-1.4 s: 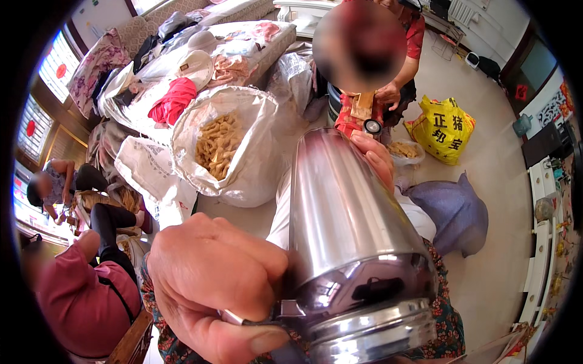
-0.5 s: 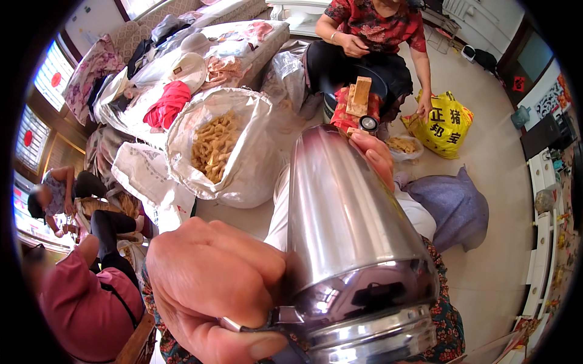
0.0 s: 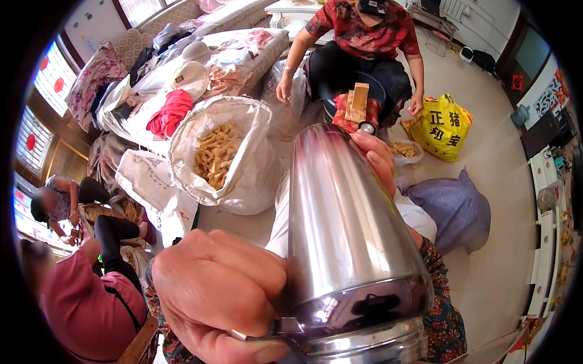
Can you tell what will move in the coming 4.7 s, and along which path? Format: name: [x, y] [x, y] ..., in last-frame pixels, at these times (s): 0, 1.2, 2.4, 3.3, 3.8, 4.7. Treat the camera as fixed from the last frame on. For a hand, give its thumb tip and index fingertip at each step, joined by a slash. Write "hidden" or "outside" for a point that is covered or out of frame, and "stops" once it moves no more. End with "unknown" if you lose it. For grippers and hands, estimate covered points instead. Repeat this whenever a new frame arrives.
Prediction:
stainless steel thermos mug: [352, 241] [356, 251] [232, 247] [255, 230] [251, 236] [251, 236]
left hand: [293, 360]/[242, 330] outside/[247, 345] [237, 249]/[239, 251] [237, 247]/[238, 249] [238, 253]/[239, 255] [264, 211]/[262, 203]
right hand: [332, 176]/[365, 153] [333, 191]/[366, 165] [360, 210]/[355, 200] [366, 231]/[363, 227] [386, 223]/[385, 219] [345, 249]/[344, 248]

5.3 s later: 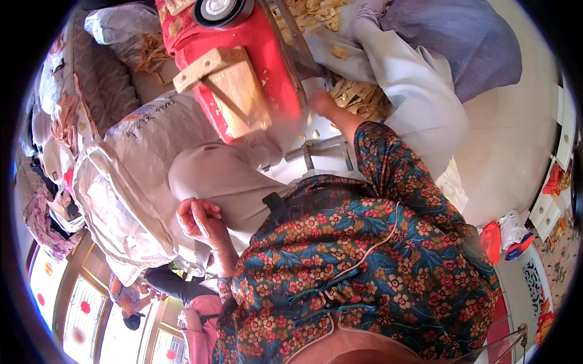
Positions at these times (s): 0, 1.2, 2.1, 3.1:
long yellow tofu skin strip: hidden [254, 122] [259, 123] [245, 132]
left hand: [190, 202]/[191, 199] [279, 141]/[270, 119] [239, 144]/[249, 146] [244, 119]/[256, 112]
right hand: [306, 103]/[307, 103] [249, 89]/[224, 71] [274, 88]/[266, 80] [244, 142]/[244, 139]

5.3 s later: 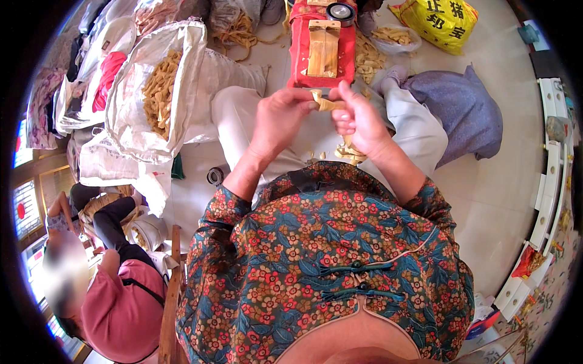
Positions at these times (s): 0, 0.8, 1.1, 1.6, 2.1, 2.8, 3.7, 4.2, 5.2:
long yellow tofu skin strip: [324, 103] [307, 102] [319, 71] [320, 59] [296, 99] [311, 100] [296, 85] [296, 89] [288, 103]
left hand: [309, 104]/[309, 99] [300, 96]/[300, 90] [306, 72]/[312, 70] [308, 61]/[301, 57] [313, 98]/[323, 107] [304, 97]/[312, 82] [295, 83]/[305, 95] [301, 103]/[293, 111] [281, 117]/[279, 112]
right hand: [339, 88]/[335, 97] [313, 104]/[318, 100] [334, 71]/[337, 75] [332, 59]/[337, 62] [306, 110]/[309, 105] [318, 87]/[314, 94] [313, 84]/[304, 83] [305, 83]/[300, 86] [293, 111]/[299, 116]

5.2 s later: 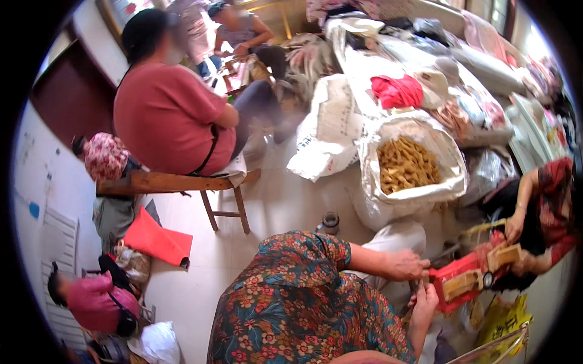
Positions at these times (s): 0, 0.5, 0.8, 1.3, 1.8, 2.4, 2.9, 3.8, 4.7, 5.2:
long yellow tofu skin strip: [425, 276] [428, 280] [444, 283] [457, 279] [453, 292] [419, 291] [431, 297] [435, 290] [432, 293] [438, 298]
left hand: [414, 274]/[417, 272] [425, 277]/[426, 276] [444, 278]/[442, 278] [454, 272]/[454, 268] [447, 275]/[446, 269] [424, 289]/[418, 298] [423, 296]/[431, 290] [428, 286]/[431, 286] [434, 288]/[426, 286] [435, 284]/[450, 279]
right hand: [421, 282]/[419, 286] [429, 288]/[424, 292] [446, 291]/[440, 295] [461, 285]/[453, 289] [454, 298]/[448, 303] [410, 300]/[411, 296] [438, 297]/[435, 292] [433, 302]/[433, 307] [442, 296]/[436, 292] [444, 305]/[440, 305]

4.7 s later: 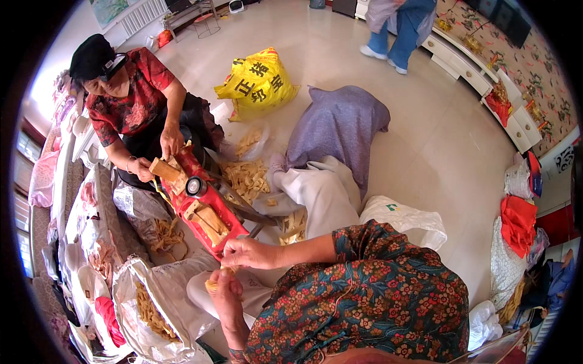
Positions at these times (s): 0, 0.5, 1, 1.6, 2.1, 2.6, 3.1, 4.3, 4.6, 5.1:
long yellow tofu skin strip: [228, 269] [229, 260] [235, 266] [213, 227] [221, 221] [238, 262] [228, 270] [224, 265] [232, 255] [238, 261]
left hand: [222, 271]/[226, 279] [219, 271]/[206, 259] [231, 265]/[226, 255] [207, 234]/[208, 232] [211, 248]/[209, 250] [228, 266]/[240, 264] [222, 278]/[217, 264] [228, 265]/[234, 270] [219, 269]/[229, 277] [238, 270]/[232, 260]
right hand: [223, 260]/[226, 262] [232, 247]/[235, 249] [238, 266]/[247, 265] [218, 222]/[224, 225] [222, 224]/[229, 224] [236, 281]/[237, 278] [221, 258]/[226, 262] [226, 257]/[226, 263] [227, 223]/[235, 234] [239, 261]/[247, 261]

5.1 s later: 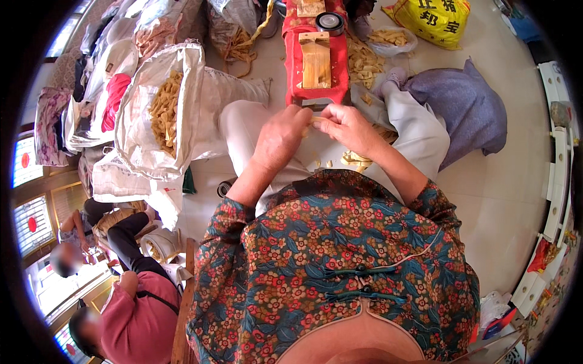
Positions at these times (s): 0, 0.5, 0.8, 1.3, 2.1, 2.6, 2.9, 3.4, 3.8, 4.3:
long yellow tofu skin strip: [314, 120] [314, 81] [317, 69] [341, 81] [312, 117] [295, 117] [306, 118] [292, 128] [292, 125] [336, 114]
left hand: [304, 128]/[309, 113] [305, 83]/[310, 82] [306, 70]/[307, 71] [276, 77]/[266, 70] [292, 114]/[302, 118] [296, 133]/[305, 132] [292, 134]/[296, 126] [294, 128]/[292, 118] [290, 120]/[291, 114] [304, 121]/[306, 118]
right hand: [317, 121]/[322, 127] [325, 82]/[326, 88] [327, 66]/[328, 75] [343, 81]/[346, 84] [294, 157]/[291, 152] [292, 135]/[293, 129] [306, 121]/[307, 125] [297, 142]/[308, 135] [302, 135]/[294, 135] [355, 87]/[342, 101]

